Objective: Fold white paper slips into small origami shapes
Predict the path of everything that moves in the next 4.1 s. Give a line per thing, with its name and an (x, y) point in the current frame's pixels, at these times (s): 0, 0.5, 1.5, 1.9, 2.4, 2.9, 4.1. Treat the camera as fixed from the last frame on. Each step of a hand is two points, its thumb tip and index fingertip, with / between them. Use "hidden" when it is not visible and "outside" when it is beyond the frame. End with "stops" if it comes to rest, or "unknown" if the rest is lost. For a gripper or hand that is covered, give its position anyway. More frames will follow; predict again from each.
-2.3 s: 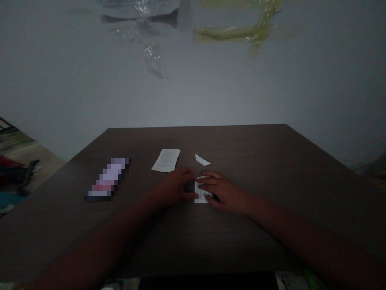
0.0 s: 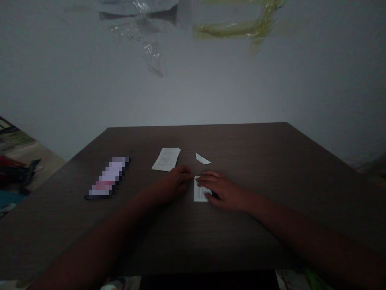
left hand: (185, 186)/(196, 183) (187, 182)/(194, 181) (191, 181)/(193, 179) (191, 183)/(196, 179) (193, 192)/(200, 189) (195, 195)/(202, 186) (195, 196)/(203, 190)
right hand: (203, 195)/(192, 189) (203, 194)/(192, 188) (202, 186)/(195, 186) (202, 186)/(195, 187) (204, 194)/(194, 186) (205, 198)/(195, 186) (209, 189)/(204, 177)

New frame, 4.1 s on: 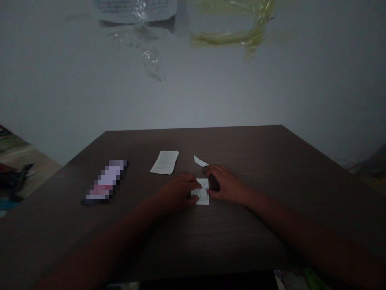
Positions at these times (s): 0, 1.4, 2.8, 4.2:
left hand: (194, 199)/(201, 192) (194, 199)/(202, 192) (189, 198)/(198, 188) (201, 203)/(203, 184)
right hand: (208, 191)/(203, 179) (208, 176)/(211, 173) (206, 204)/(201, 192) (208, 189)/(209, 183)

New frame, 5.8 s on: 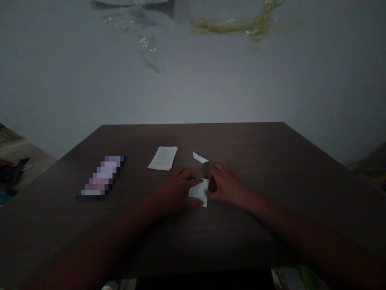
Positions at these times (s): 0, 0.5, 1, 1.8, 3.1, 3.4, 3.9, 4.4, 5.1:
left hand: (197, 202)/(204, 184) (198, 203)/(203, 183) (197, 204)/(203, 183) (198, 202)/(204, 184) (194, 193)/(201, 174) (194, 190)/(201, 178) (194, 191)/(199, 185) (191, 186)/(196, 185) (194, 183)/(195, 182)
right hand: (207, 191)/(208, 183) (208, 181)/(210, 174) (207, 186)/(210, 178) (205, 204)/(204, 190) (205, 184)/(204, 184) (205, 188)/(203, 192) (202, 194)/(198, 191) (203, 196)/(197, 188) (205, 181)/(208, 179)

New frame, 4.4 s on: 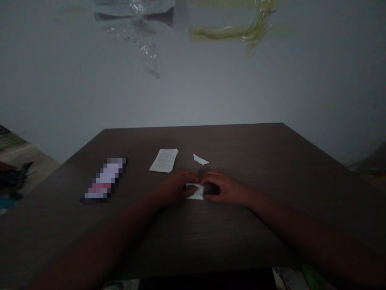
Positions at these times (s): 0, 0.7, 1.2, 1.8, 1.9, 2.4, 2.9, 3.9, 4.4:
white printed paper slip: (196, 191) (202, 187) (202, 183) (198, 184) (198, 182) (202, 181) (201, 182) (195, 188) (196, 186)
left hand: (193, 188)/(197, 187) (195, 185)/(196, 184) (191, 182)/(195, 183) (197, 187)/(202, 187) (196, 185)/(201, 186) (196, 185)/(196, 184) (196, 180)/(196, 181) (196, 188)/(197, 185) (194, 191)/(199, 186)
right hand: (204, 198)/(198, 190) (206, 183)/(209, 181) (207, 177)/(206, 180) (206, 186)/(205, 185) (205, 185)/(204, 183) (202, 181)/(205, 180) (203, 181)/(204, 179) (203, 193)/(202, 194) (208, 198)/(203, 195)

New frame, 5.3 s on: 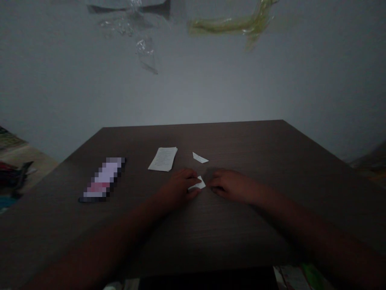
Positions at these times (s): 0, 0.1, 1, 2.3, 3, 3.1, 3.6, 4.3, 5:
white printed paper slip: (198, 184) (197, 184) (199, 184) (201, 186) (200, 186) (200, 186) (204, 190) stops
left hand: (196, 189)/(201, 186) (195, 189)/(202, 186) (196, 189)/(202, 192) (194, 191)/(199, 193) (196, 192)/(200, 193) (195, 192)/(200, 193) (194, 192)/(204, 196) (186, 188)/(192, 192) (183, 191)/(198, 190)
right hand: (211, 189)/(207, 194) (212, 189)/(207, 195) (212, 189)/(209, 196) (209, 190)/(206, 193) (218, 197)/(215, 202) (219, 197)/(216, 203) (207, 191)/(202, 193) (206, 194)/(204, 196) (207, 195)/(202, 198)

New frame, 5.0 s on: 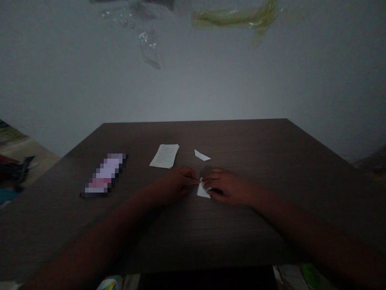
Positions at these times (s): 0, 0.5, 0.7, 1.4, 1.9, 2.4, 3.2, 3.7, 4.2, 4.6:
left hand: (184, 188)/(199, 188) (189, 188)/(200, 188) (194, 190)/(199, 186) (192, 188)/(198, 186) (193, 189)/(200, 189) (193, 190)/(200, 189) (198, 191)/(201, 189) stops
right hand: (208, 193)/(203, 195) (206, 192)/(200, 192) (206, 191)/(200, 191) (205, 192)/(199, 189) (205, 194)/(198, 187) (207, 193)/(199, 185) (211, 179)/(209, 180) (208, 193)/(207, 184) (211, 177)/(213, 172) (210, 187)/(211, 181)

